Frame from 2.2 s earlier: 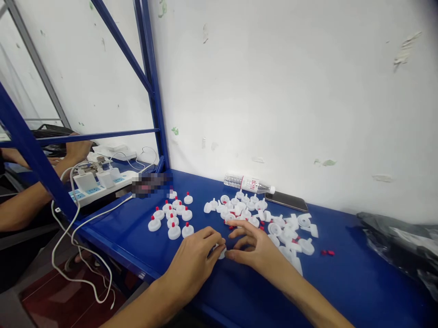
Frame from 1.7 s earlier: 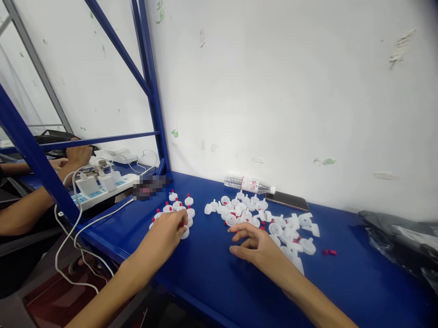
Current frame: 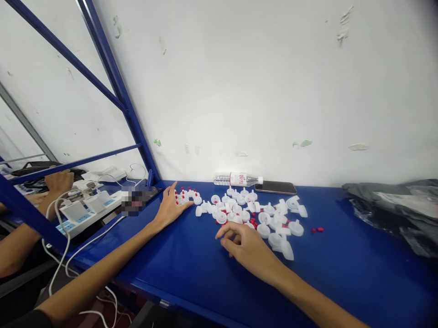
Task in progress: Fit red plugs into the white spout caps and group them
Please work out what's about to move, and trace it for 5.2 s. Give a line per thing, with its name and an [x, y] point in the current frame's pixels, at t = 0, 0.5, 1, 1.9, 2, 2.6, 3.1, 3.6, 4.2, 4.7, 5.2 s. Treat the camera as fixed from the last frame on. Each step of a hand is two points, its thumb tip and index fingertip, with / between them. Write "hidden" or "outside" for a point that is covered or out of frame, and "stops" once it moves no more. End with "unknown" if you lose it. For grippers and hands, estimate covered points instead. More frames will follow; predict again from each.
white spout cap: [199, 211] [200, 211] [204, 239] [211, 250] [212, 251] [213, 253] [211, 250] [183, 220] stops
white spout cap: hidden hidden hidden hidden hidden hidden hidden hidden hidden [231, 224] [225, 231]
small red plug: hidden hidden hidden hidden hidden [208, 242] [210, 243] [182, 214] stops
left hand: [192, 201]/[178, 182] [202, 214]/[205, 206] [206, 242]/[210, 236] [210, 257]/[219, 241] [210, 257]/[219, 241] [212, 259]/[213, 222] [211, 256]/[212, 226] [187, 219]/[185, 215] [184, 219]/[184, 206] [212, 234]/[218, 227] [213, 233]/[219, 233]
right hand: [225, 243]/[217, 240] [233, 228]/[226, 226] [232, 231]/[231, 232] [212, 242]/[203, 242] [213, 242]/[203, 243] [212, 242]/[207, 243] [210, 245]/[208, 236] [235, 224]/[237, 217] [232, 227]/[236, 222] [230, 227]/[234, 222] [225, 235]/[225, 228]

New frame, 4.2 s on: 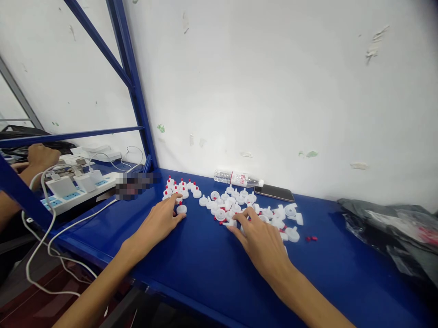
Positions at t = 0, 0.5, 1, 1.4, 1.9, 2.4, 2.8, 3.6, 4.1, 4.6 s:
white spout cap: hidden [232, 223] [226, 229] [227, 222] [230, 218] [224, 224] [218, 232] [195, 218] [192, 220] [192, 220]
small red plug: hidden [221, 223] [218, 221] [214, 219] [210, 216] [215, 221] [214, 222] hidden hidden [190, 212]
left hand: [183, 212]/[184, 198] [212, 229]/[217, 223] [212, 229]/[218, 229] [208, 225]/[212, 230] [211, 212]/[208, 215] [217, 222]/[214, 223] [216, 221]/[211, 220] [200, 208]/[201, 210] [194, 211]/[194, 216] [194, 212]/[196, 210]
right hand: [232, 225]/[236, 221] [231, 225]/[234, 220] [225, 233]/[225, 226] [228, 224]/[225, 219] [232, 210]/[227, 213] [225, 217]/[220, 216] [220, 226]/[215, 224] [244, 201]/[238, 206] [250, 202]/[249, 211] [247, 216]/[249, 227]

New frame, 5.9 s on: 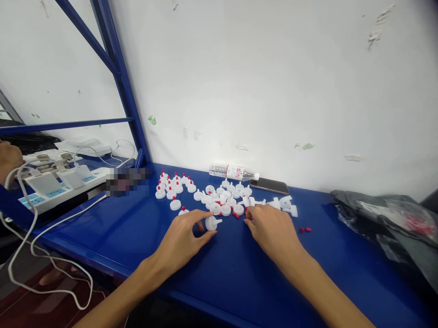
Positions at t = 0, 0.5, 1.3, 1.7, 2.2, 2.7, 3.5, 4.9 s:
white spout cap: [211, 223] [212, 223] [213, 220] [214, 224] [216, 230] [218, 236] [206, 228] [184, 217]
small red plug: hidden hidden [221, 215] [218, 217] [219, 221] [215, 220] [210, 219] [183, 210]
left hand: [213, 230]/[215, 216] [214, 229]/[216, 214] [215, 228]/[219, 210] [216, 233]/[223, 214] [220, 240]/[225, 220] [222, 245]/[227, 220] [211, 231]/[212, 222] [220, 244]/[225, 226]
right hand: [251, 219]/[251, 221] [249, 217]/[248, 220] [225, 215]/[219, 218] [223, 217]/[221, 217] [222, 217]/[222, 209] [220, 216]/[220, 211] [243, 209]/[236, 206] [234, 219]/[229, 218]

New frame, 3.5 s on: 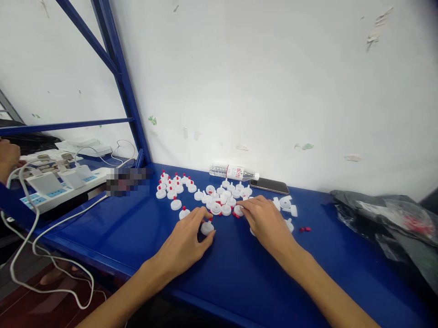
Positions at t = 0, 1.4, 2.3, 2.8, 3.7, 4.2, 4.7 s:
white spout cap: [207, 228] [186, 216] stops
white spout cap: hidden [219, 234] [219, 231] [219, 230] [189, 198] [156, 211] [161, 214]
small red plug: [211, 219] [185, 209] stops
small red plug: hidden hidden [223, 224] [223, 219] hidden hidden [159, 208]
left hand: [212, 230]/[212, 222] [220, 243]/[225, 226] [222, 237]/[227, 229] [222, 236]/[226, 224] [193, 203]/[193, 188] [161, 211]/[159, 207] [169, 210]/[168, 196]
right hand: [243, 209]/[236, 206] [235, 219]/[229, 217] [228, 210]/[224, 204] [220, 223]/[219, 218] [230, 217]/[224, 214] [236, 218]/[222, 207] [241, 213]/[231, 211]

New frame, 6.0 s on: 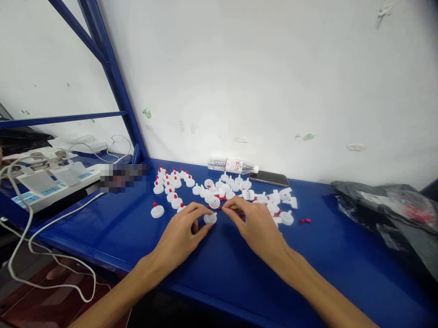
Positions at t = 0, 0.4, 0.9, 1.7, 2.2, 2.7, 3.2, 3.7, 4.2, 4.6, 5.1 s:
white spout cap: [210, 219] [215, 223] [215, 231] [156, 217] [155, 210] [154, 203] stops
white spout cap: hidden hidden hidden hidden hidden [218, 192] [205, 221] [218, 231] [215, 229] [216, 230] [217, 236]
small red plug: hidden [219, 216] [216, 219] hidden hidden [152, 197] stops
left hand: [211, 223]/[216, 216] [215, 228]/[222, 221] [213, 224]/[220, 217] [155, 209]/[155, 215] [168, 192]/[165, 189] [211, 203]/[219, 201] [201, 224]/[200, 223] [218, 237]/[215, 222] [217, 232]/[217, 229] [217, 234]/[217, 230] [212, 228]/[220, 226]
right hand: [227, 210]/[222, 212] [219, 218]/[213, 216] [218, 224]/[212, 204] [235, 206]/[227, 203] [233, 209]/[226, 205] [231, 206]/[227, 208] [235, 223]/[222, 216] [231, 214]/[223, 215] [215, 222]/[211, 223] [216, 224]/[211, 225] [215, 226]/[214, 229]

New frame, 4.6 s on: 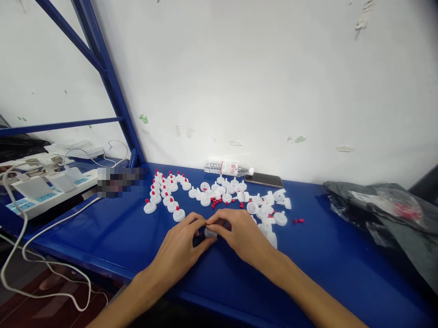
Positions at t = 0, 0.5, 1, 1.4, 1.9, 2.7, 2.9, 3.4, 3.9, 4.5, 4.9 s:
white spout cap: [210, 232] [211, 237] [169, 235] [159, 215] stops
white spout cap: hidden hidden hidden [251, 222] [243, 224] [219, 235] [214, 226] [215, 227] [214, 228] [181, 237] [165, 223]
small red plug: [207, 223] [212, 225] hidden hidden hidden [155, 209] stops
small red plug: hidden hidden hidden hidden hidden [241, 206] [237, 216] [213, 220] [196, 225] [179, 230] [162, 215]
left hand: [212, 236]/[212, 232] [206, 230]/[215, 228] [166, 226]/[169, 233] [156, 208]/[156, 215] [160, 203]/[156, 201] [218, 241]/[220, 231] [215, 234]/[216, 224] [215, 233]/[218, 221] [213, 235]/[215, 223] [182, 240]/[178, 232] [165, 225]/[157, 215]
right hand: [210, 226]/[206, 227] [209, 228]/[209, 231] [221, 210]/[218, 218] [243, 190]/[241, 199] [235, 215]/[242, 221] [242, 219]/[243, 220] [241, 214]/[242, 217] [216, 219]/[213, 222] [212, 223]/[206, 213] [209, 222]/[206, 221] [244, 201]/[243, 204]

